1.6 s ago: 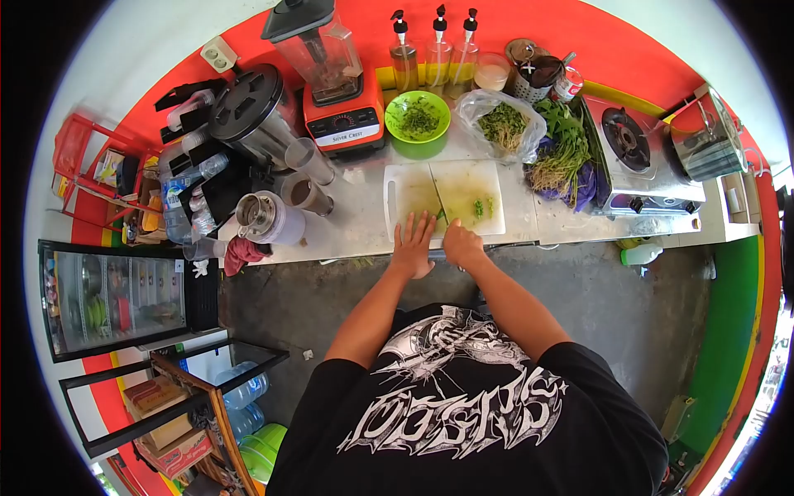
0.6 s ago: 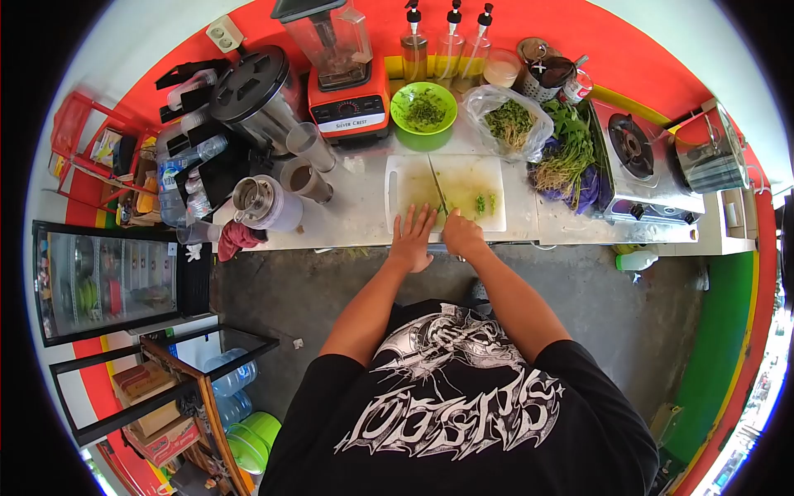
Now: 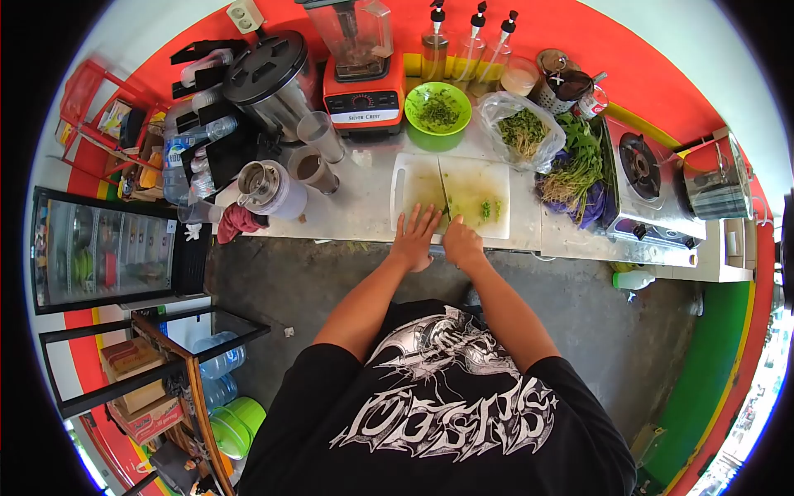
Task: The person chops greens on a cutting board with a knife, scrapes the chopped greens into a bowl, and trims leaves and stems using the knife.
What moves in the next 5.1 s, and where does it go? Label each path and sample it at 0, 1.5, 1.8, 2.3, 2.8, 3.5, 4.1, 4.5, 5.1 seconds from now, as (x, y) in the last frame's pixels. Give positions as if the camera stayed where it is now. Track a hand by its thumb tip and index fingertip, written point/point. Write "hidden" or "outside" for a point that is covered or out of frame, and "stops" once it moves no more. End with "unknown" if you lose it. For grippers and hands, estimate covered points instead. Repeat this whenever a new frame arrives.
kitchen knife: (445, 195) (443, 195) (444, 197) (462, 199) (445, 200) (467, 199) (460, 204) (460, 207) (459, 198)
right hand: (451, 231)/(459, 226) (450, 232)/(457, 225) (447, 234)/(457, 228) (458, 236)/(468, 232) (445, 234)/(457, 229) (467, 236)/(477, 235) (461, 240)/(472, 240) (465, 243)/(474, 240) (461, 236)/(472, 230)

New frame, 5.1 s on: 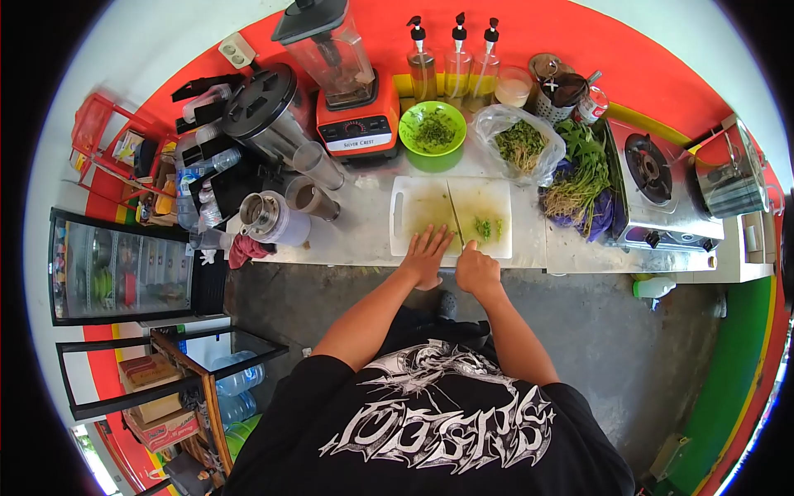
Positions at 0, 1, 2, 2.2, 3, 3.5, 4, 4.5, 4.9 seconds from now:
kitchen knife: (457, 219) (453, 219) (469, 216) (434, 216) (461, 221) (471, 232) (483, 238) (478, 228) (468, 223)
left hand: (439, 277)/(450, 230) (441, 279)/(449, 229) (436, 249)/(432, 219) (421, 250)/(407, 218) (421, 249)/(407, 218) (421, 250)/(407, 219) (400, 228)/(390, 210) (397, 217)/(385, 215) (398, 218)/(394, 221)
right hand: (461, 258)/(472, 251) (449, 261)/(463, 257) (465, 251)/(478, 248) (436, 250)/(448, 246) (459, 255)/(469, 255) (483, 267)/(493, 262) (501, 271)/(509, 266) (488, 260)/(497, 258) (477, 255)/(485, 255)

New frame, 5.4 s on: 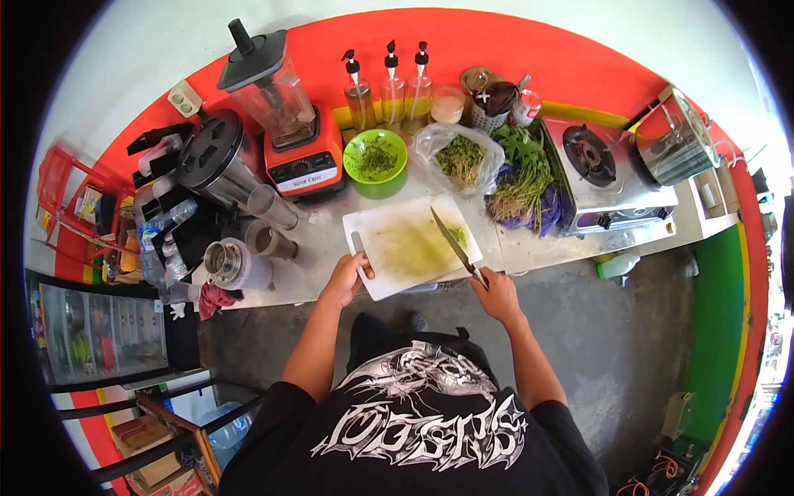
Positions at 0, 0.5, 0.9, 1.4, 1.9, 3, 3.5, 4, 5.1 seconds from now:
kitchen knife: (455, 244) (420, 233) (395, 190) (388, 175) (378, 171) (383, 178) (379, 142) (387, 146) (426, 150)
white plastic cutting board: (412, 244) (373, 229) (351, 215) (368, 210) (379, 206) (366, 224) (377, 219) (385, 209) (384, 186)
small pile of chopped greens: (458, 236) (415, 201) (378, 173) (384, 168) (378, 150) hidden hidden hidden hidden
left hand: (366, 256)/(375, 257) (332, 272)/(344, 255) (333, 270)/(337, 250) (368, 259)/(370, 246) (383, 248)/(385, 235) (376, 274)/(371, 256) (374, 260)/(379, 247) (370, 232)/(366, 229) (368, 206)/(364, 206)
right hand: (471, 279)/(480, 278) (456, 251)/(458, 242) (431, 188)/(429, 180) (419, 159)/(416, 156) (414, 162)/(412, 158) (418, 167)/(416, 163) (411, 149)/(411, 148) (402, 148)/(400, 165) (461, 162)/(464, 164)

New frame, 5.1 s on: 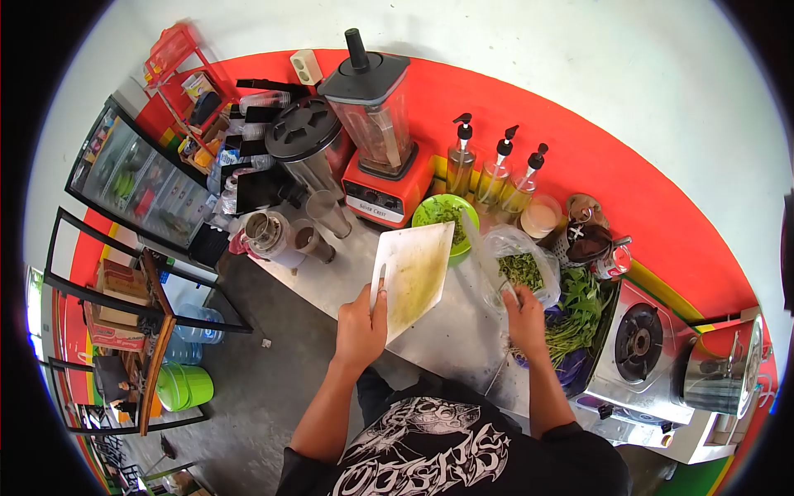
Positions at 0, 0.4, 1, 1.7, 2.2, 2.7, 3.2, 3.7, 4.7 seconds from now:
kitchen knife: (485, 257) (468, 239) (483, 279) (464, 313) (467, 307) (463, 332) stops
white plastic cutting board: (412, 278) (397, 282) (396, 290) (416, 305) (422, 307) stops
left hand: (382, 291)/(382, 286) (366, 292)/(369, 286) (361, 270)/(371, 268) (375, 282)/(379, 262) (390, 287)/(401, 273) (466, 307)/(490, 266) (538, 355)/(569, 333) (549, 372)/(573, 356) (488, 354)/(499, 348)
right hand: (506, 291)/(510, 292) (499, 264)/(502, 251) (481, 316)/(491, 312) (444, 340)/(463, 335) (455, 338)/(475, 333) (538, 372)/(579, 365) (548, 372)/(573, 361) (553, 369)/(567, 358) (502, 391)/(506, 378)

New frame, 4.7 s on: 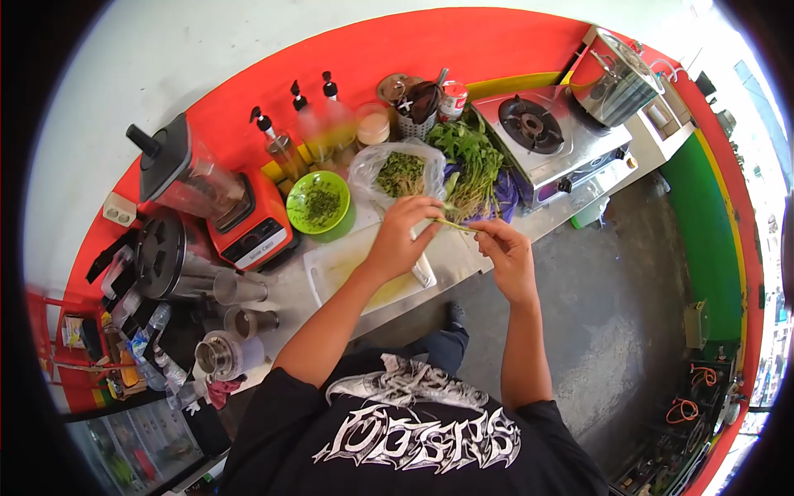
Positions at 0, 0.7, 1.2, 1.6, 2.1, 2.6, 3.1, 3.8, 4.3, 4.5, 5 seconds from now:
kitchen knife: (421, 269) (392, 233) (397, 244) (390, 263) (384, 252) (427, 222) (451, 206) (352, 251) (347, 264) (345, 254) (339, 242)
leafy green stalk: (443, 222) (322, 294) (310, 313) (301, 315) (313, 317) (327, 294) (327, 294) (310, 305) (287, 310) (271, 306) (234, 355)
left hand: (439, 224)/(441, 213) (350, 273)/(349, 261) (372, 265)/(373, 263) (372, 265)/(372, 262) (372, 265)/(371, 260) (388, 236)/(383, 235) (398, 185)/(393, 185) (316, 285)/(312, 288) (319, 283)/(320, 289) (315, 272)/(317, 276) (328, 252)/(330, 253)
right hand: (480, 233)/(471, 224) (408, 265)/(414, 246) (422, 264)/(433, 261) (414, 286)/(426, 279) (408, 274)/(418, 267) (449, 252)/(459, 250) (468, 235)/(478, 234) (385, 264)/(388, 255) (375, 277)/(377, 270) (372, 274)/(377, 268) (359, 267)/(358, 255)

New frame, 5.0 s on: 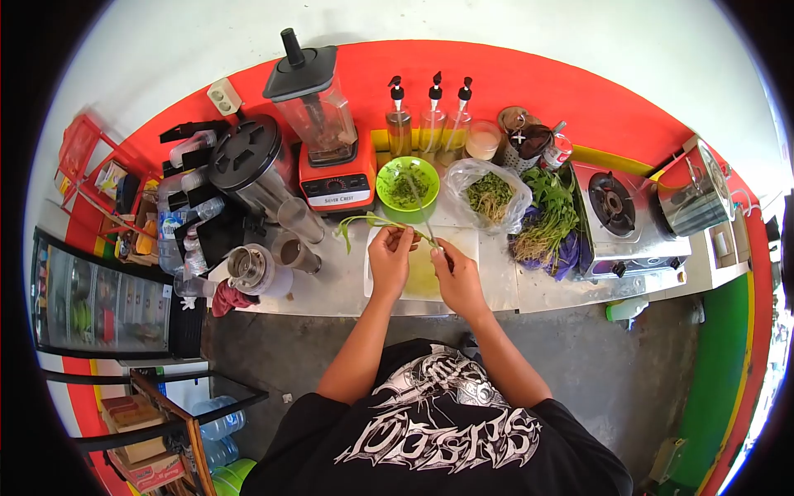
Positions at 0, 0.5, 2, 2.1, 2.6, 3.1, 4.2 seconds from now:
kitchen knife: (427, 221) (409, 209) (405, 229) (409, 223) (422, 233) (415, 203) (412, 265)
leafy green stalk: (390, 223) (385, 224) (303, 239) (308, 235) (391, 217) (388, 213) (286, 217)
left hand: (410, 225)/(411, 227) (417, 230)/(416, 227) (350, 230)/(351, 228) (359, 229)/(363, 226) (404, 220)/(405, 211) (404, 221)/(403, 206) (356, 224)/(356, 216)
right hand: (433, 250)/(434, 241) (431, 253)/(437, 229) (417, 245)/(411, 249) (423, 243)/(416, 244) (440, 252)/(439, 223) (439, 245)/(438, 224) (412, 252)/(407, 259)

